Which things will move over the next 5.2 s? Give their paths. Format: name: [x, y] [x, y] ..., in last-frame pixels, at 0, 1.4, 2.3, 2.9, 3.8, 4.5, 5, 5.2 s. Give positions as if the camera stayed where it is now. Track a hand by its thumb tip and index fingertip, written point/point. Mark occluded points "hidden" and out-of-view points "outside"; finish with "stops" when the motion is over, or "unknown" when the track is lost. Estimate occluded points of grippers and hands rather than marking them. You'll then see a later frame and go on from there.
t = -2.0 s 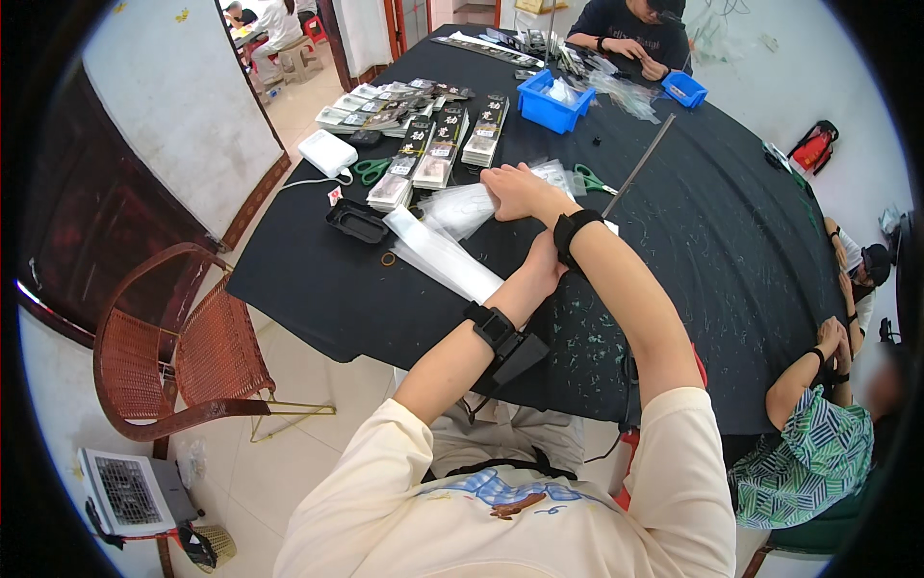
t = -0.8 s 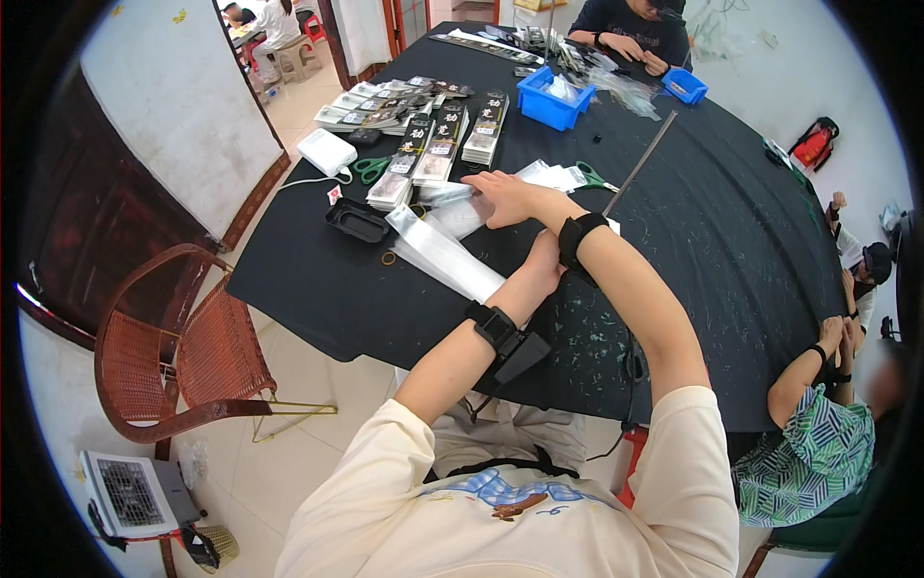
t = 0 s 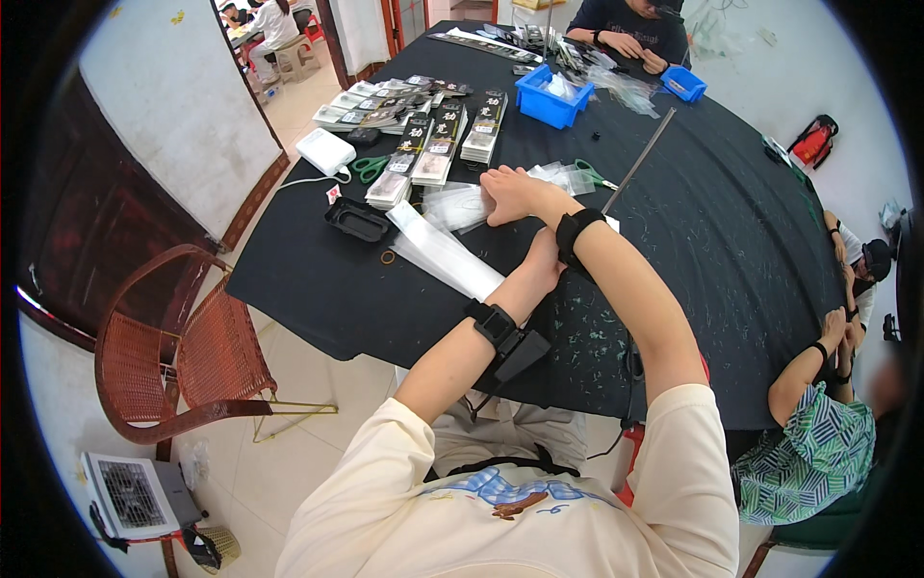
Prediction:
bundle of clear plastic sleeves: [505, 195] [531, 124] [560, 115] [560, 130] [575, 128] [570, 131] [535, 148] [514, 173]
left hand: [564, 214]/[579, 217] [566, 218]/[582, 219] [521, 185]/[547, 176] [528, 188]/[550, 185] [540, 177]/[560, 181] [513, 178]/[534, 178] [509, 200]/[514, 197] [501, 201]/[509, 197]
right hand: [497, 219]/[495, 196] [506, 118]/[522, 116] [535, 110]/[535, 92] [522, 144]/[535, 119] [542, 138]/[546, 122] [565, 130]/[565, 139] [539, 152]/[538, 153] [516, 179]/[516, 177]

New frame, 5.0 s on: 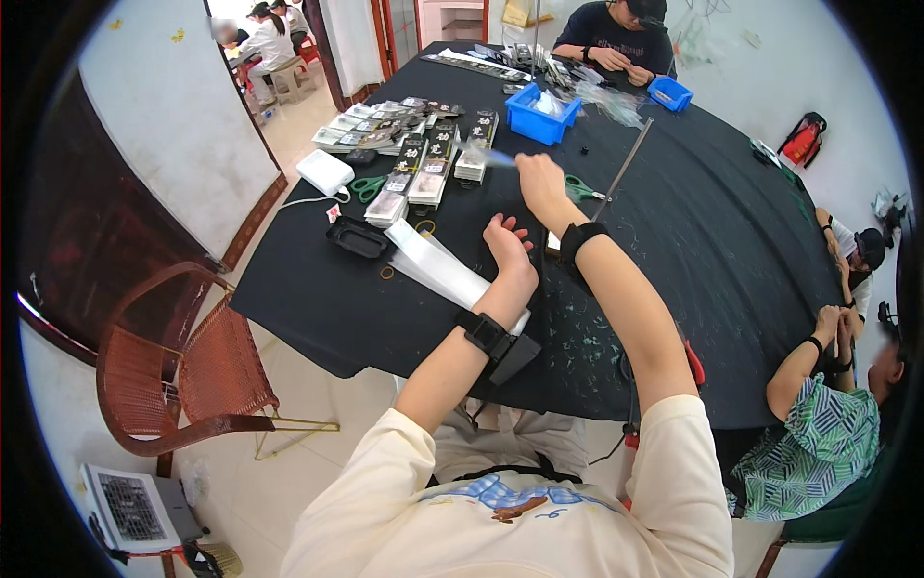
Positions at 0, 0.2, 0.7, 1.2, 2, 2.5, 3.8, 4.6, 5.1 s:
bundle of clear plastic sleeves: [520, 165] [501, 190] [492, 189] stops
left hand: [497, 216]/[502, 213] [490, 217]/[497, 213] [489, 218]/[498, 210] [493, 216]/[499, 213] [504, 218]/[501, 209] [506, 220]/[507, 211] [514, 220]/[517, 213] [517, 223]/[520, 213] [522, 221]/[525, 212]
right hand: [524, 169]/[523, 169] [503, 196]/[503, 194] [495, 205]/[500, 185] [497, 201]/[504, 182] [701, 333]/[701, 329] [685, 306]/[686, 304] [678, 309]/[680, 301] [671, 306]/[683, 302] [674, 308]/[676, 306]

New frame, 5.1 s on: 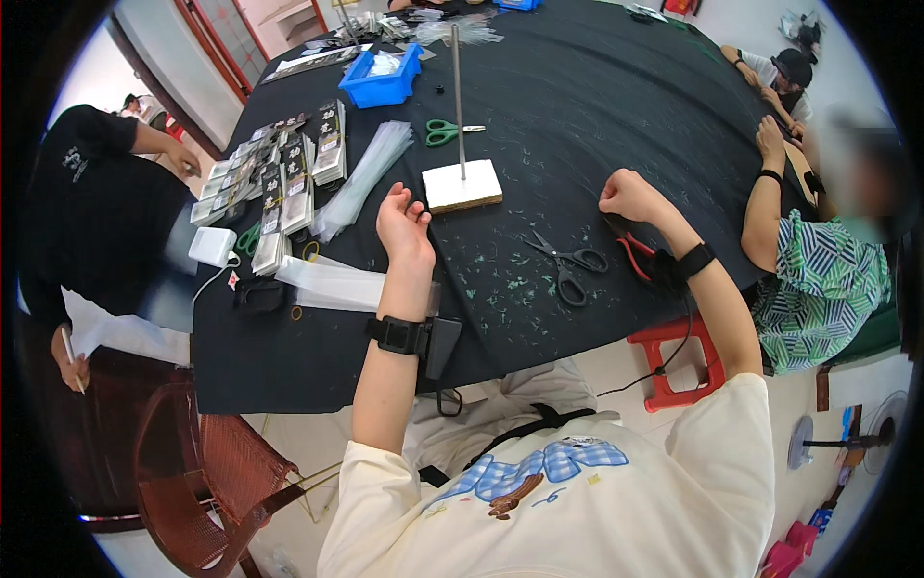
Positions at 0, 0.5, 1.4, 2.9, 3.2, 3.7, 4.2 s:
left hand: [400, 194]/[402, 182] [402, 195]/[401, 184] [391, 188]/[386, 170] [459, 310]/[416, 277] [431, 322]/[366, 270] outside [248, 559]/[165, 509]
right hand: [606, 205]/[607, 202] [610, 196]/[611, 193] [632, 261]/[631, 253] [659, 250]/[679, 232] [662, 251]/[680, 233] [657, 251]/[673, 236] [659, 253]/[671, 240]

